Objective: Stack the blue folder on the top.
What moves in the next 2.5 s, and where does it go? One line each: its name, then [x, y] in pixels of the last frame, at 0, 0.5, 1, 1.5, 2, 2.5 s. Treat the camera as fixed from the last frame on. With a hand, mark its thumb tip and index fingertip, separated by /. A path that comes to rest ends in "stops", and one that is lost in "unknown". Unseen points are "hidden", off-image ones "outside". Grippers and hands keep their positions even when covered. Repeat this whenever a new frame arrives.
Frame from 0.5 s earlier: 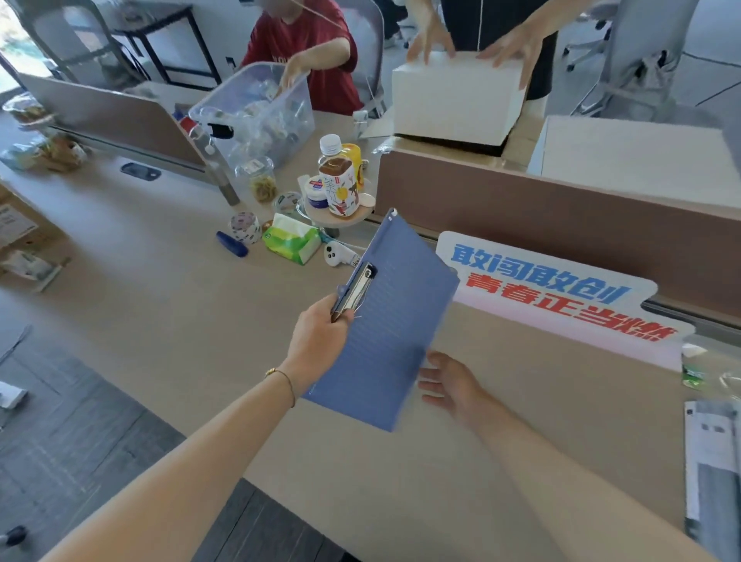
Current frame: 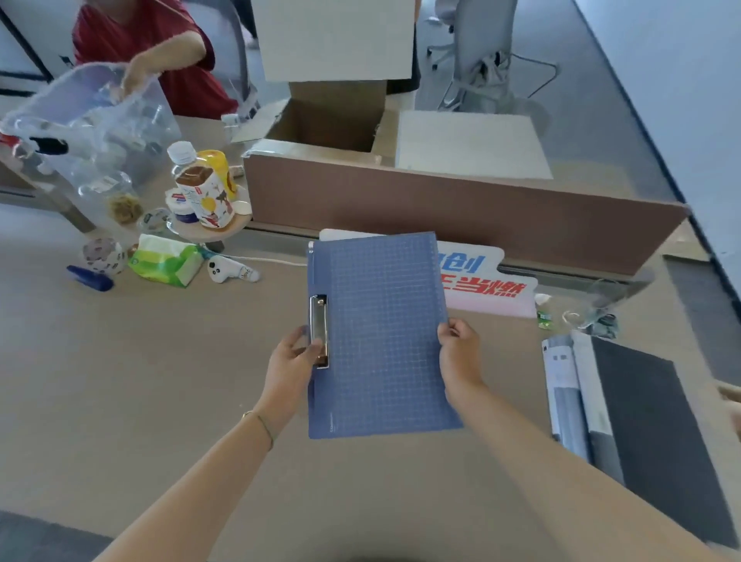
blue clipboard folder: [380, 336] [548, 386] [662, 432] [668, 444] stops
left hand: [319, 340]/[319, 328] [475, 357]/[478, 365] [595, 394]/[592, 407] [613, 408]/[607, 421] [619, 403]/[604, 413] [619, 376]/[626, 383]
right hand: [442, 327]/[436, 338] [622, 377]/[609, 386] [726, 424]/[719, 418] [717, 444]/[719, 435] [695, 451]/[708, 444] [669, 435]/[676, 414]

